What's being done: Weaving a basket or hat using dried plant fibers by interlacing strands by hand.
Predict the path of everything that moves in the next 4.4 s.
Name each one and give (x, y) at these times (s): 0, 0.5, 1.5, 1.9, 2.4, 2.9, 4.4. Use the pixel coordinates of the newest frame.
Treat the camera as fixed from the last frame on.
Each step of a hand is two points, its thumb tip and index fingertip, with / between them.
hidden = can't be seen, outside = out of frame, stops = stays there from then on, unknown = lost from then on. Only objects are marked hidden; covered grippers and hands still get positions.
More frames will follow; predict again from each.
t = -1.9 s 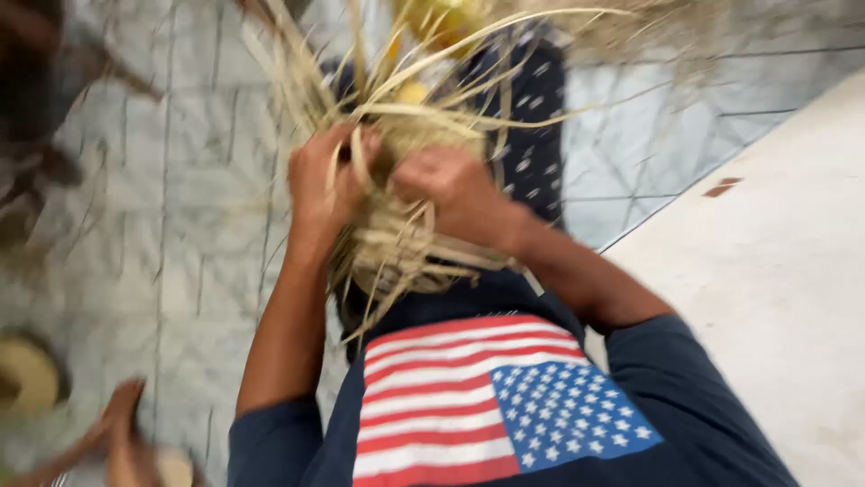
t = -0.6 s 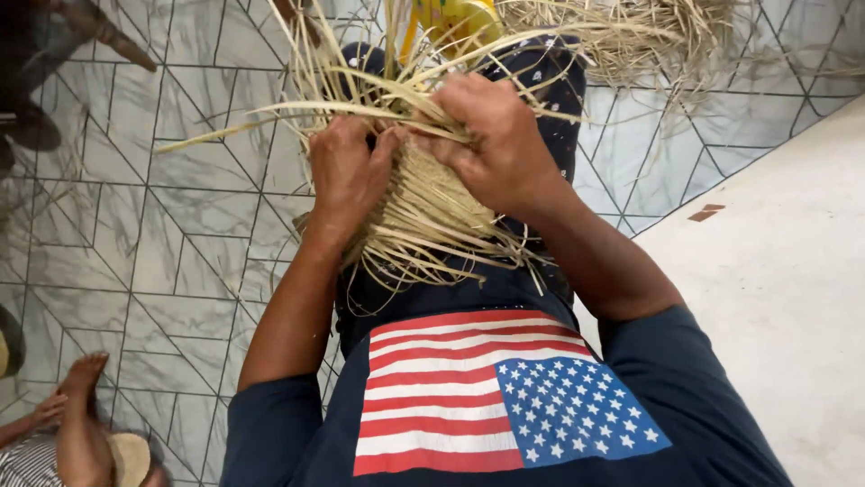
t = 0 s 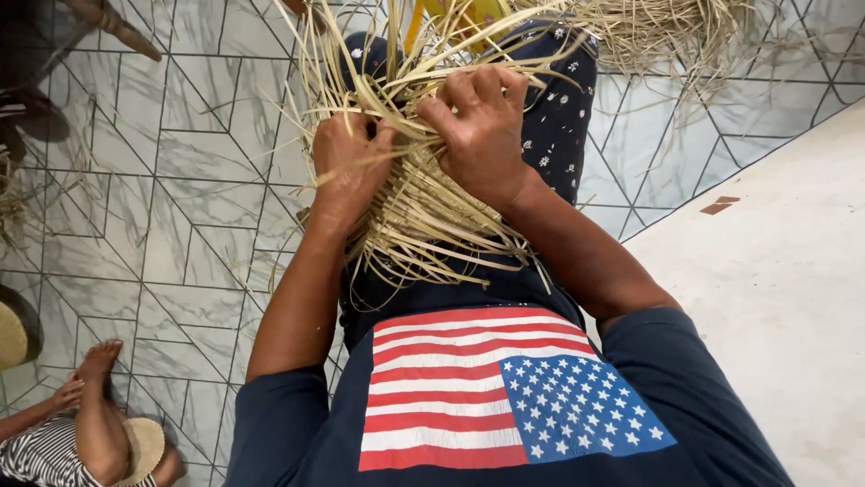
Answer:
partly woven straw basket: (422, 187) (420, 188) (426, 183) (429, 181) (424, 183) (434, 166) (419, 176)
left hand: (391, 118)/(387, 142) (399, 113)/(396, 120) (411, 117)/(399, 129) (412, 110)/(397, 116) (395, 116)/(393, 127) (405, 115)/(402, 130) (382, 146)/(375, 141)
right hand: (408, 109)/(427, 103) (411, 107)/(415, 119) (442, 134)/(448, 155) (450, 112)/(425, 98) (455, 134)/(434, 107) (377, 226)/(388, 231) (741, 156)/(722, 130)

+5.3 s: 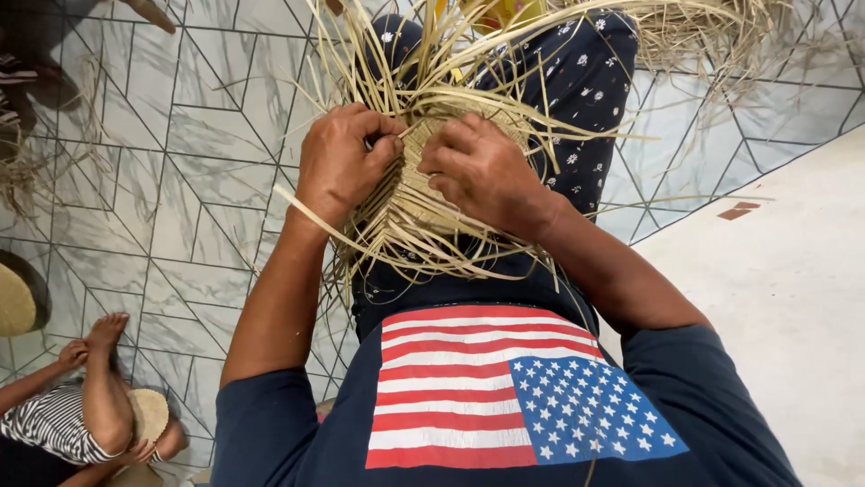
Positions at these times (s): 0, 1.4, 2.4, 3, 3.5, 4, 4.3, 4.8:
partly woven straw basket: (426, 176) (430, 181) (427, 176) (426, 180) (436, 182) (450, 185) (441, 191) (443, 190)
left hand: (392, 140)/(398, 138) (396, 140)/(393, 146) (399, 122)/(401, 129) (402, 126)/(399, 133) (416, 134)/(410, 146) (431, 131)/(421, 139) (419, 138)/(412, 144) (417, 127)/(419, 135)
right hand: (428, 181)/(426, 168) (431, 149)/(407, 124) (416, 172)/(403, 162) (424, 181)/(417, 180) (436, 157)/(451, 164) (435, 107)/(435, 129) (446, 156)/(450, 153) (446, 106)/(445, 72)

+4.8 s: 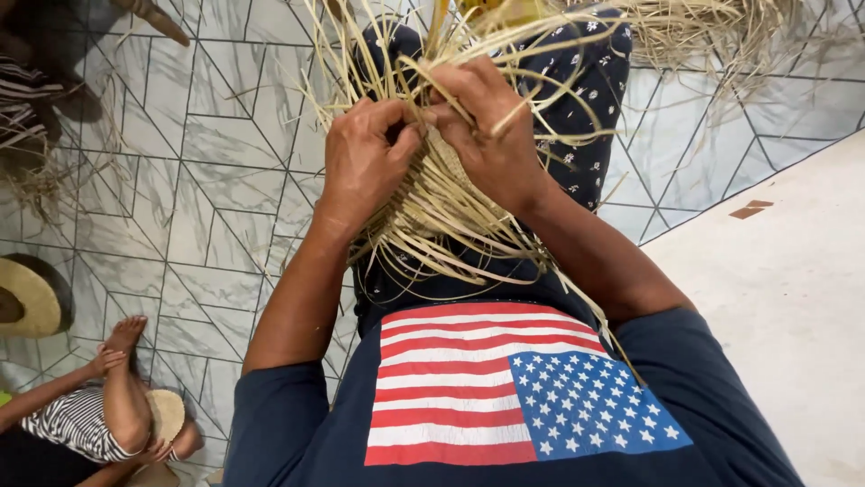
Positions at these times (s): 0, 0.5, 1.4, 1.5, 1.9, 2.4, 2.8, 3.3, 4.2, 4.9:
partly woven straw basket: (435, 187) (446, 180) (448, 180) (449, 181) (446, 179) (446, 169) (448, 179) (453, 173) (449, 177) (445, 182)
left hand: (410, 126)/(413, 134) (423, 115)/(426, 121) (421, 126)/(421, 134) (427, 129)/(421, 137) (424, 126)/(402, 132) (418, 110)/(419, 114) (422, 118)/(418, 126) stops
right hand: (434, 104)/(431, 70) (429, 112)/(438, 103) (443, 144)/(460, 152) (445, 132)/(453, 138) (445, 133)/(455, 122) (433, 160)/(441, 140) (454, 127)/(460, 112) (466, 119)/(472, 127) (460, 125)/(468, 107) (470, 127)/(477, 125)

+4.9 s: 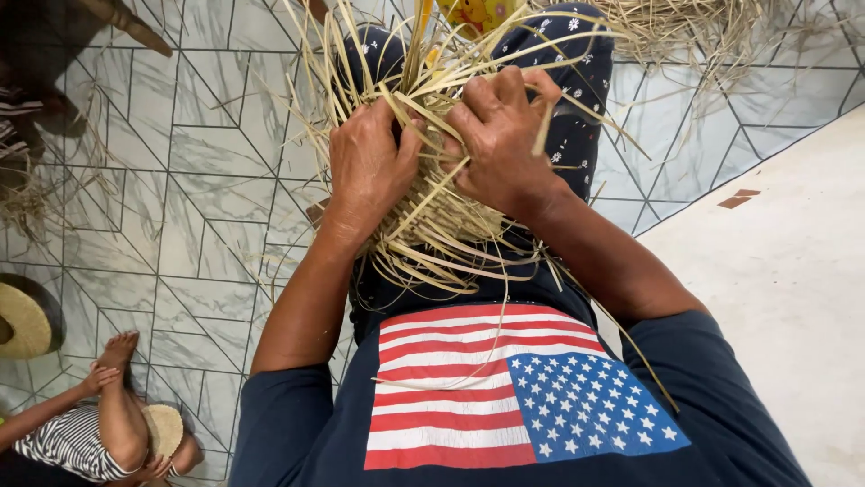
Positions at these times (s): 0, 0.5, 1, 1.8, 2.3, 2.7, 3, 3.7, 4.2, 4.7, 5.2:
partly woven straw basket: (432, 187) (437, 182) (441, 178) (439, 183) (436, 172) (421, 177) (422, 182) (426, 201) (434, 195) (423, 179) (407, 188)
single dried fiber strand: hidden hidden hidden hidden hidden hidden hidden hidden hidden (329, 64) (289, 118)
left hand: (410, 119)/(404, 129) (412, 121)/(404, 130) (421, 129)/(412, 134) (427, 117)/(414, 126) (399, 121)/(402, 118) (411, 106)/(405, 111) (423, 107)/(413, 98) (432, 133)/(426, 128) (457, 137)/(453, 137) outside/(263, 35) (262, 121)/(301, 145)
right hand: (454, 131)/(461, 129) (455, 131)/(452, 133) (473, 122)/(458, 131) (417, 102)/(424, 119) unknown

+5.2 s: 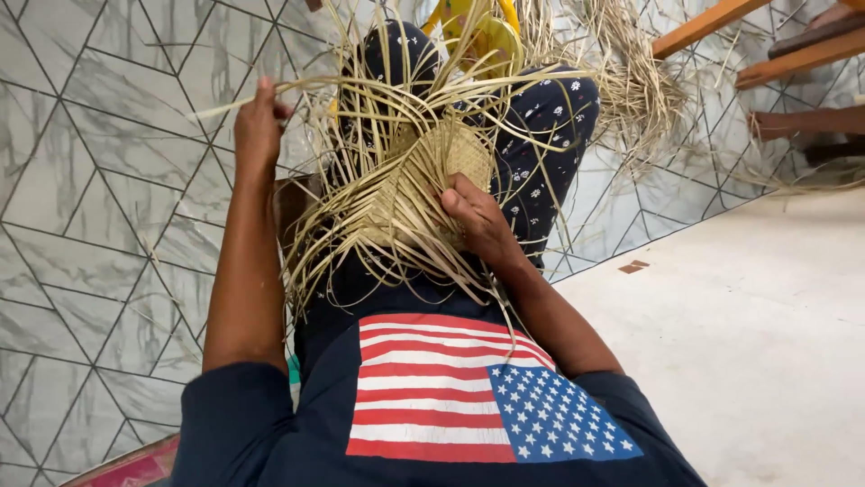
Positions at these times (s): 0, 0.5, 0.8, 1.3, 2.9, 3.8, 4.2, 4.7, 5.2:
partly woven straw basket: (412, 189) (409, 184) (422, 184) (409, 192) (527, 140) (556, 118) (527, 150) (510, 144) (507, 154)
single dried fiber strand: (291, 85) (171, 157) hidden hidden hidden hidden hidden hidden hidden
left hand: (263, 79)/(293, 117) (157, 143)/(149, 156) (403, 163)/(371, 118) (333, 181)/(333, 157) (169, 1)/outside (512, 141)/(505, 26) (487, 159)/(485, 73) (476, 108)/(470, 75) (445, 117)/(462, 99)
right hand: (442, 196)/(443, 208) (430, 206)/(429, 202) (431, 218)/(433, 208) (434, 220)/(432, 198) (572, 161)/(567, 122) (619, 165)/(646, 140) (619, 135)/(598, 122) (586, 137)/(580, 121) (566, 175)/(570, 159)

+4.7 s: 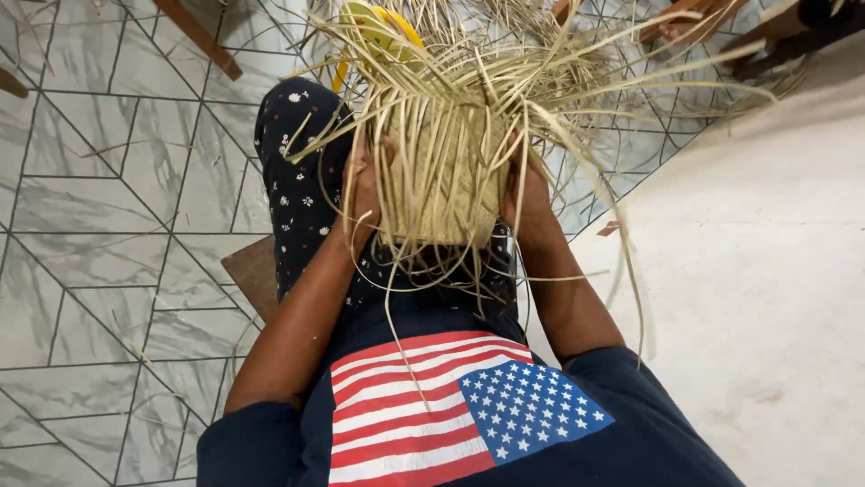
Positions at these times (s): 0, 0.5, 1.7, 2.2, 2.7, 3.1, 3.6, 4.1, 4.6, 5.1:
partly woven straw basket: (441, 165) (441, 174) (442, 176) (448, 186) (444, 185) (443, 188) (443, 187) (443, 188) (445, 188) (456, 181)
left hand: (395, 144)/(383, 114) (372, 159)/(382, 138) (413, 178)/(395, 133) (409, 176)/(391, 127) (431, 164)/(407, 122) (427, 169)/(402, 124) (424, 171)/(402, 127) (426, 170)/(404, 127) (426, 170)/(407, 132) (429, 178)/(412, 139)
right hand: (508, 138)/(499, 125) (502, 177)/(502, 161) (497, 178)/(500, 165) (496, 183)/(500, 164) (494, 147)/(483, 141) (496, 154)/(491, 150) (495, 155)/(491, 148) (492, 154)/(491, 146) (490, 148)/(500, 150) (507, 150)/(499, 141)

